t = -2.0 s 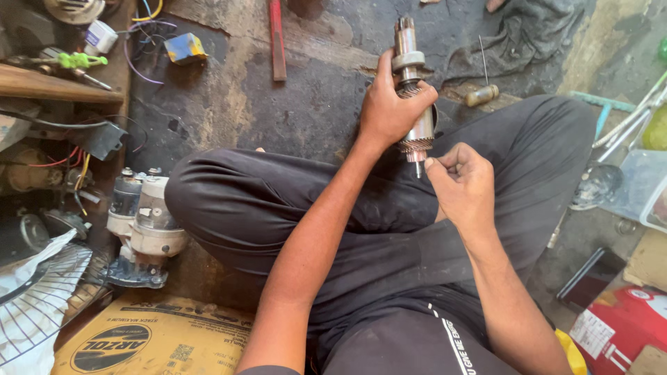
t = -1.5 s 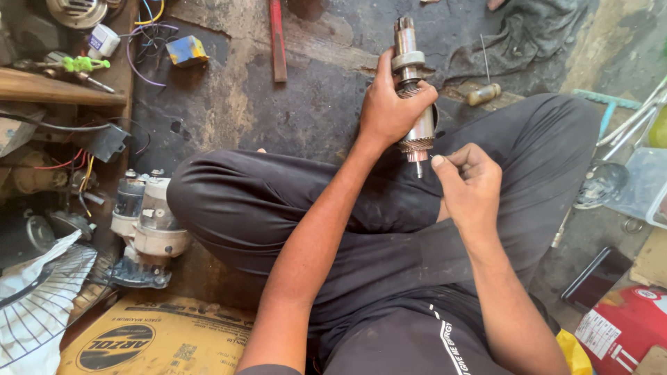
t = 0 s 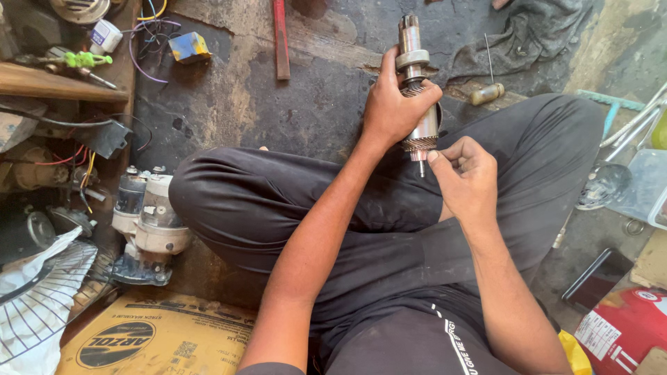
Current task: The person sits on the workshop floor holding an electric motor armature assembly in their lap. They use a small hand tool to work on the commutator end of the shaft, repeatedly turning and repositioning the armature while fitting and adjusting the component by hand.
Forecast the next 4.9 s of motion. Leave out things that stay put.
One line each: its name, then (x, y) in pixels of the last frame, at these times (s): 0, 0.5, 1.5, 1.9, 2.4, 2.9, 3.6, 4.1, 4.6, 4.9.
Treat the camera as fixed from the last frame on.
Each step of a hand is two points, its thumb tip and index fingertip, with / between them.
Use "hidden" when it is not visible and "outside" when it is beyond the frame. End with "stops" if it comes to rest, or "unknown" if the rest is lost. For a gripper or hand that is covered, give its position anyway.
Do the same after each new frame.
left hand: (432, 86)/(404, 45) (434, 85)/(404, 41) (432, 80)/(406, 42) (434, 81)/(407, 40) (434, 80)/(407, 41) (430, 80)/(405, 39) (421, 81)/(404, 31) (434, 85)/(410, 34) stops
right hand: (431, 154)/(439, 163) (436, 151)/(450, 159) (434, 147)/(449, 148) (433, 149)/(450, 151) (433, 144)/(444, 154) (434, 156)/(452, 165) (427, 150)/(439, 159) (429, 150)/(445, 158) (430, 146)/(442, 158) (430, 151)/(442, 164)

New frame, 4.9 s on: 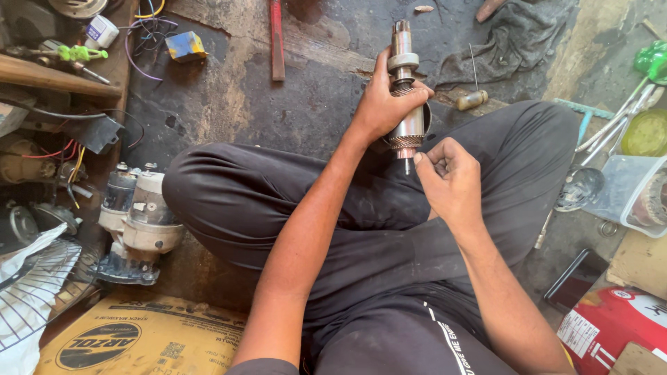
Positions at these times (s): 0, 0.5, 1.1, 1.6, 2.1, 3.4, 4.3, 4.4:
right hand: (418, 154)/(429, 167) (417, 154)/(427, 169) (418, 149)/(425, 156) (420, 151)/(433, 158) (421, 149)/(433, 155) (429, 156)/(425, 147) (442, 163)/(437, 154) (434, 163)/(433, 151)

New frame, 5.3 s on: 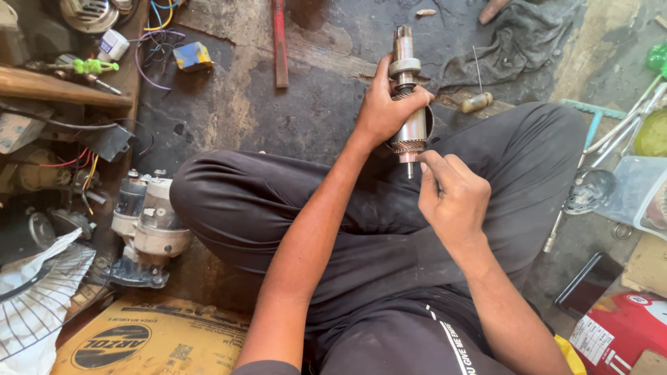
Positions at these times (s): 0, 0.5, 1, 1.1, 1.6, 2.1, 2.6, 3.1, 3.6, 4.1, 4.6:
left hand: (426, 96)/(408, 55) (426, 94)/(405, 53) (426, 92)/(407, 54) (426, 93)/(405, 53) (428, 94)/(407, 51) (428, 92)/(405, 52) (427, 92)/(405, 53) (429, 92)/(406, 49) (427, 93)/(403, 51) (422, 93)/(404, 47) (430, 94)/(415, 37)
right hand: (426, 165)/(422, 155) (424, 166)/(421, 155) (422, 164)/(421, 164) (423, 166)/(423, 164) (424, 168)/(422, 166) (420, 164)/(420, 162) (421, 163)/(422, 163) (421, 162)/(422, 162) (420, 163)/(420, 161) (440, 172)/(442, 169) (428, 167)/(424, 161)

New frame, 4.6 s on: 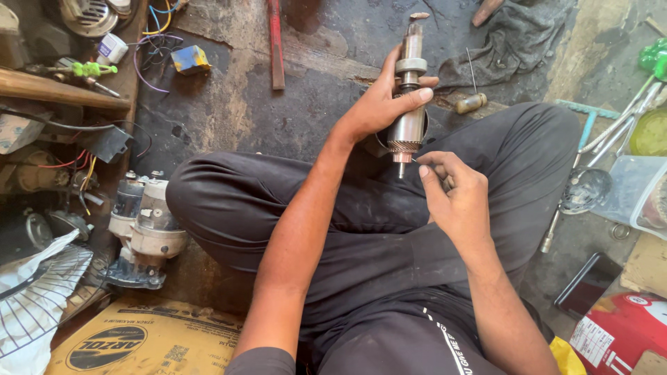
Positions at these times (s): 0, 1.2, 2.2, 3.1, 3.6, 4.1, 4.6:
right hand: (424, 167)/(420, 162) (419, 163)/(416, 152) (416, 162)/(414, 154) (414, 161)/(412, 153) (414, 161)/(411, 154) (414, 160)/(411, 153) (436, 164)/(433, 157)

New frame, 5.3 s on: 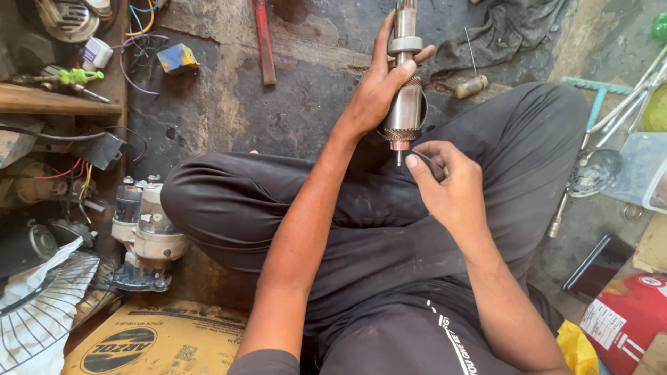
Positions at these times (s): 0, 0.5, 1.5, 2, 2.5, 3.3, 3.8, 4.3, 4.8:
opened safety pin: (419, 154) (414, 150) (407, 153) hidden hidden hidden hidden hidden (449, 160)
wooden-handled awl: (472, 85) (472, 85) (472, 85) (472, 85) (472, 85) (472, 85) (472, 85) (472, 85) (473, 63)
left hand: (412, 65)/(393, 8) (431, 84)/(402, 25) (432, 85)/(407, 30) (430, 85)/(408, 32) (429, 85)/(407, 35) (427, 81)/(403, 28) (427, 74)/(398, 24) stops
right hand: (411, 157)/(417, 151) (421, 151)/(418, 153) (417, 154)/(417, 155) (416, 154)/(421, 153) (414, 149)/(417, 150) (409, 152)/(413, 150) (407, 150)/(408, 143) (417, 143)/(422, 135) (456, 68)/(475, 40)

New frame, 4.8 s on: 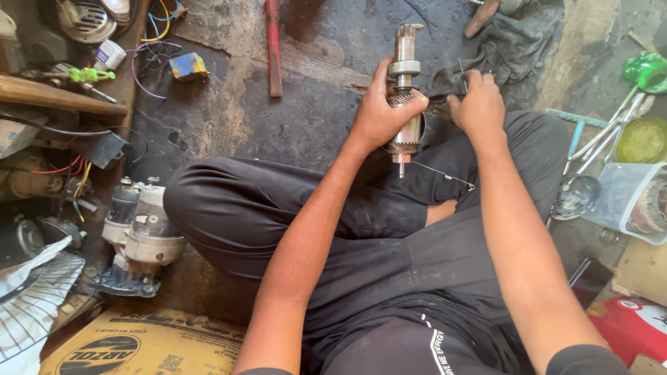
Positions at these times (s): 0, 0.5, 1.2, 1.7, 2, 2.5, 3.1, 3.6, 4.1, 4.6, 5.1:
wooden-handled awl: (465, 92) (445, 219) (442, 197) (443, 202) (441, 203) stops
left hand: (423, 102)/(396, 55) (419, 98)/(397, 58) (419, 101)/(392, 65) (420, 100)/(390, 65) (423, 102)/(393, 66) (425, 105)/(392, 68) (418, 100)/(387, 64) (416, 104)/(386, 67) stops
right hand: (448, 95)/(467, 71) (445, 185)/(445, 163) (431, 189)/(428, 172) (431, 187)/(425, 174) (430, 190)/(423, 175) (430, 195)/(423, 183) (426, 189)/(421, 173) stops

